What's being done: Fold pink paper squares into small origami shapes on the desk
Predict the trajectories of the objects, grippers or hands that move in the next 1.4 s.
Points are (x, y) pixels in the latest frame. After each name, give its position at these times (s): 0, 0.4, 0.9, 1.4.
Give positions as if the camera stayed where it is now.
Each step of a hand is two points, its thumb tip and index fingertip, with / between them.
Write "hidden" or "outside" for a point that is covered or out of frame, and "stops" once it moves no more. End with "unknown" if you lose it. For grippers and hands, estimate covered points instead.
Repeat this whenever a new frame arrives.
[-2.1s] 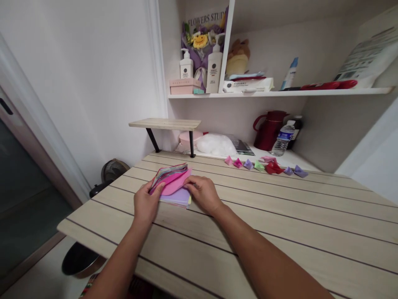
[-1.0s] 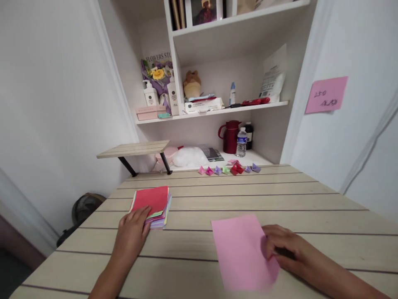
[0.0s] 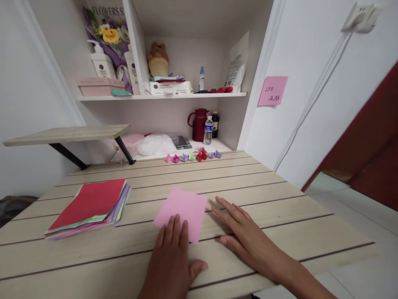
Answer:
pink paper square: (182, 213) (211, 275) (208, 265) (207, 261)
left hand: (200, 262)/(187, 224) outside/(197, 280) (189, 298)/(192, 279) (185, 258)/(178, 269)
right hand: (222, 237)/(212, 210) outside/(223, 264) (241, 287)/(233, 278) (224, 254)/(224, 249)

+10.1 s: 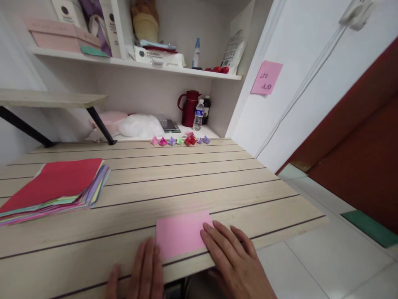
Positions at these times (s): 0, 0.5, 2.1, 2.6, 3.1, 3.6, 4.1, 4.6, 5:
pink paper square: (185, 234) (193, 241) (188, 229) (189, 231) stops
right hand: (210, 258)/(201, 233) (215, 268)/(198, 259) (188, 218)/(194, 225) (190, 220)/(200, 226) stops

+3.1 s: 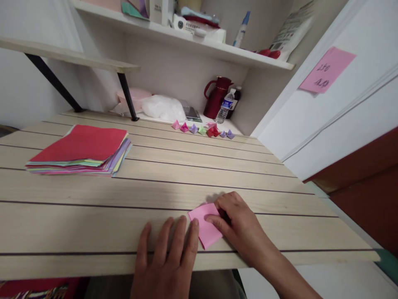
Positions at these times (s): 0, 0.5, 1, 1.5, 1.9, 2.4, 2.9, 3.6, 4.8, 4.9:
left hand: (178, 252)/(198, 225) (174, 256)/(198, 227) (197, 258)/(201, 227) (196, 258)/(200, 227) (195, 254)/(199, 224) (192, 257)/(201, 230) (178, 254)/(202, 231) (170, 257)/(202, 230) (171, 251)/(201, 230) (172, 252)/(200, 229)
right hand: (209, 213)/(217, 218) (208, 213)/(216, 217) (208, 214)/(219, 220) (208, 214)/(218, 219) (208, 214)/(218, 219) (207, 213)/(217, 219) (234, 236)/(227, 207) (214, 275)/(205, 243) (208, 239)/(208, 199) (205, 259)/(207, 211)

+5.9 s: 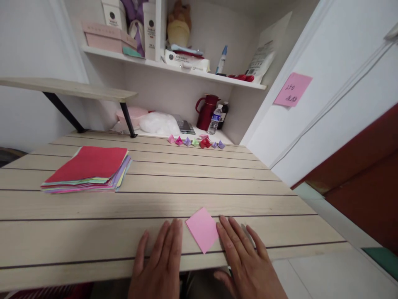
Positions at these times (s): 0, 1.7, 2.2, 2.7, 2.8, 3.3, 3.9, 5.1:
pink paper square: (203, 229) (207, 245) (198, 240) (194, 239) (194, 238) (194, 235) stops
right hand: (220, 258)/(216, 226) (225, 238)/(220, 242) (224, 244)/(219, 250) (218, 242)/(219, 241) (217, 237)/(219, 239) (206, 221)/(219, 230) (202, 220)/(216, 227) (224, 236)/(214, 221)

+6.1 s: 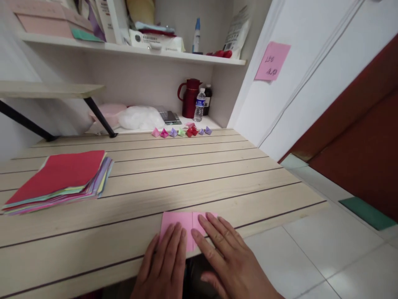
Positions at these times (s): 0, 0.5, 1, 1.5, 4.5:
pink paper square: (187, 229) (188, 233) (198, 251) (199, 251) (179, 213)
left hand: (172, 266)/(188, 235) (186, 249)/(196, 232) unknown
right hand: (205, 267)/(193, 235) (211, 261)/(197, 242) (203, 228)/(208, 226) (176, 230)/(178, 227) (211, 211)/(208, 208)

